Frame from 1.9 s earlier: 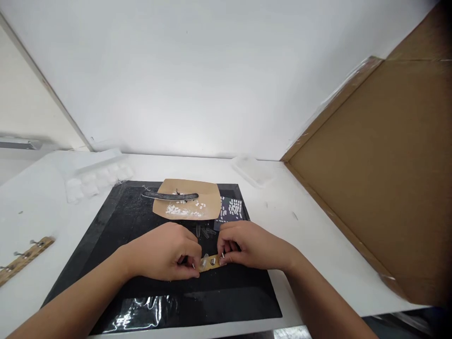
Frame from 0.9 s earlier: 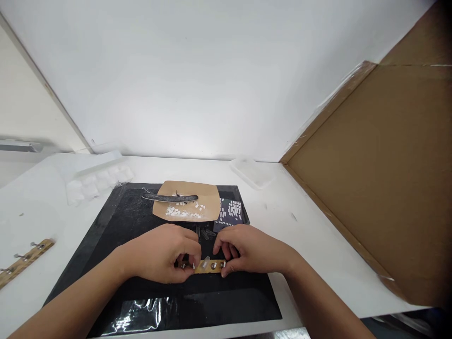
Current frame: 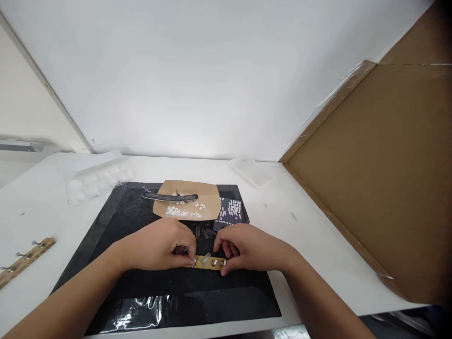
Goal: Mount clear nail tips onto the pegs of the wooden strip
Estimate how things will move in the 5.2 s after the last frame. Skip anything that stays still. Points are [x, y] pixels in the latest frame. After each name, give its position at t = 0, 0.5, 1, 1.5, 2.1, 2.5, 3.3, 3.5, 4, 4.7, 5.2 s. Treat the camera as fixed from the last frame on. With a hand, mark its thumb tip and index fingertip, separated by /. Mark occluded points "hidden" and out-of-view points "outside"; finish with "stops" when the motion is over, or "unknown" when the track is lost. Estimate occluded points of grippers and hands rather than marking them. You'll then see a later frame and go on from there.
small metal peg: [194, 261] [196, 255] [208, 235] [207, 233] [207, 229] [208, 230] [207, 228] [208, 227] [207, 227] [208, 229] [209, 231]
left hand: [191, 261]/[192, 265] [196, 253]/[200, 248] [203, 236]/[204, 237] [205, 233]/[204, 235] [202, 227]/[203, 228] [203, 228]/[202, 231] [202, 227]/[207, 224] [199, 225]/[204, 224] [200, 228]/[200, 232] stops
right hand: [221, 278]/[218, 254] [221, 276]/[218, 253] [210, 264]/[208, 234] [212, 234]/[208, 233] [208, 233]/[209, 235] [211, 233]/[210, 233] [210, 233]/[212, 234] [211, 233]/[211, 234] [211, 228]/[210, 230] [214, 226]/[212, 231] [215, 228]/[217, 240]

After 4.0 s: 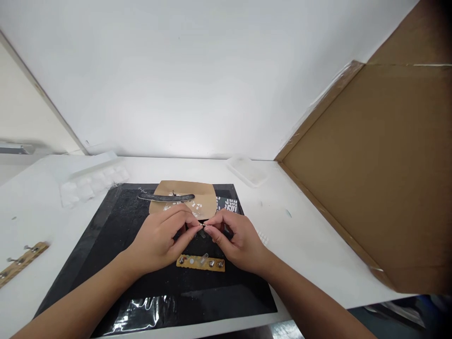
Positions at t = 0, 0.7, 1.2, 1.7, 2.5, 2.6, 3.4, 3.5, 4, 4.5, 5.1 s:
small metal peg: [203, 226] [204, 228] [204, 231] [203, 232] [202, 238] [202, 238] [205, 236] [205, 236] [205, 236] [203, 236] [201, 239]
left hand: [196, 228]/[196, 231] [195, 228]/[198, 230] [196, 229]/[198, 230] [195, 230]/[195, 231] [193, 234]/[189, 243] [193, 234]/[188, 243] [200, 239]/[206, 240] [199, 238]/[203, 238] [197, 235]/[199, 240] [197, 230]/[197, 235] [194, 217]/[193, 219]
right hand: [207, 227]/[206, 229] [210, 225]/[208, 230] [211, 228]/[213, 239] [210, 232]/[210, 241] [209, 239]/[213, 248] [209, 239]/[213, 249] [211, 235]/[211, 244] [211, 235]/[211, 243] [207, 235]/[208, 242] [205, 237]/[211, 242] [203, 242]/[206, 244]

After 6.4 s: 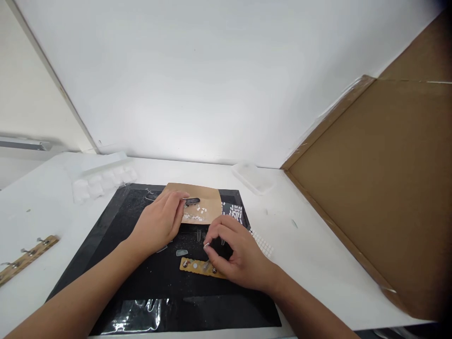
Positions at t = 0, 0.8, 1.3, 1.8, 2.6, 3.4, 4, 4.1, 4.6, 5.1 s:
small metal peg: [206, 246] [204, 256] [194, 264] [188, 263] [202, 252] [209, 240] [201, 257] [196, 266] [193, 266] [192, 264]
left hand: [185, 204]/[188, 199] [188, 207]/[190, 204] [189, 235]/[196, 237] [181, 246]/[193, 246] [196, 289]/[191, 258] [207, 244]/[207, 239] [199, 284]/[196, 251] [194, 296]/[196, 254] [190, 275]/[187, 259] [190, 273]/[186, 261]
right hand: [211, 246]/[208, 245] [206, 259]/[207, 259] [195, 263]/[199, 262] [193, 263]/[202, 267] [203, 255]/[202, 254] [209, 241]/[209, 244] [201, 261]/[203, 255] [197, 269]/[199, 263] [198, 268]/[201, 267] [196, 265]/[196, 262]

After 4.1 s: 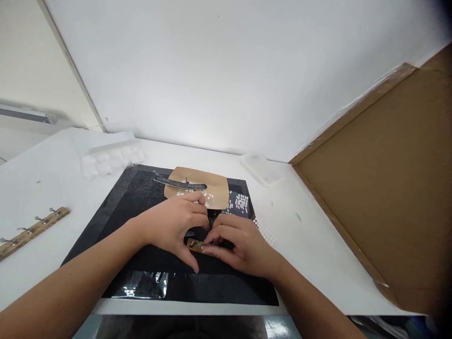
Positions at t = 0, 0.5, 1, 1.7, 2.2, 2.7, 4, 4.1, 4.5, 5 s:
clear sheet of white adhesive dots: [265, 232] [265, 232] [265, 232] [265, 232] [265, 232] [265, 232] [259, 216] [259, 215] [262, 218] [249, 220]
left hand: [200, 272]/[203, 235] [195, 254]/[194, 239] [196, 252]/[192, 241] [194, 258]/[194, 239] [195, 256]/[195, 239] [210, 247]/[195, 237] [204, 220]/[210, 209] [204, 220]/[211, 210] [204, 219]/[210, 210] [217, 225]/[228, 218]
right hand: [205, 249]/[206, 243] [204, 248]/[207, 247] [201, 245]/[201, 242] [207, 249]/[204, 245] [210, 253]/[211, 247] [252, 199]/[251, 210] [255, 227]/[252, 211] [256, 227]/[251, 209] [255, 227]/[258, 220] [244, 213]/[255, 205]

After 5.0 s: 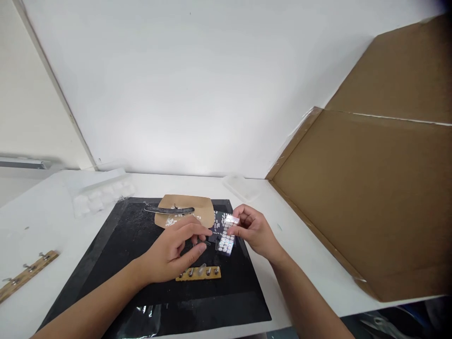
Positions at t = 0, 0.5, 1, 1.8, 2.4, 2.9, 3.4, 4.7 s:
clear sheet of white adhesive dots: [228, 234] [211, 254] [211, 260] [213, 260] [214, 257] [216, 255] [235, 238] hidden
left hand: [202, 244]/[211, 235] [208, 243]/[213, 241] [212, 249]/[213, 243] [212, 252]/[212, 248] [210, 243]/[211, 244] [209, 242]/[210, 243] [207, 237]/[206, 238] [208, 237]/[208, 237]
right hand: [224, 230]/[235, 221] [209, 260]/[228, 235] [208, 264]/[231, 243] [208, 269]/[234, 251] [209, 260]/[227, 248] [211, 254]/[226, 244] [230, 230]/[233, 226] [211, 230]/[213, 238]

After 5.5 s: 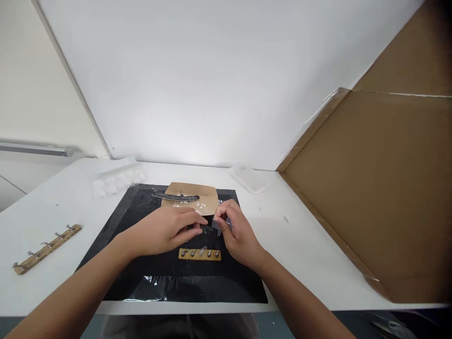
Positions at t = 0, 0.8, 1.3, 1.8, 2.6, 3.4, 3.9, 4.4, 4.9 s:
left hand: [199, 231]/[208, 227] [178, 254]/[185, 245] [179, 251]/[183, 249] [180, 251]/[182, 248] [180, 251]/[181, 250] [180, 251]/[180, 250] [180, 251]/[180, 250] [180, 251]/[179, 253] [179, 251]/[179, 254]
right hand: [217, 215]/[217, 222] [207, 232]/[208, 237] [200, 235]/[203, 239] [186, 244]/[188, 250] [184, 245]/[186, 250] [184, 246]/[187, 250] [183, 247]/[186, 250] [182, 250]/[185, 248] [180, 251]/[185, 243]

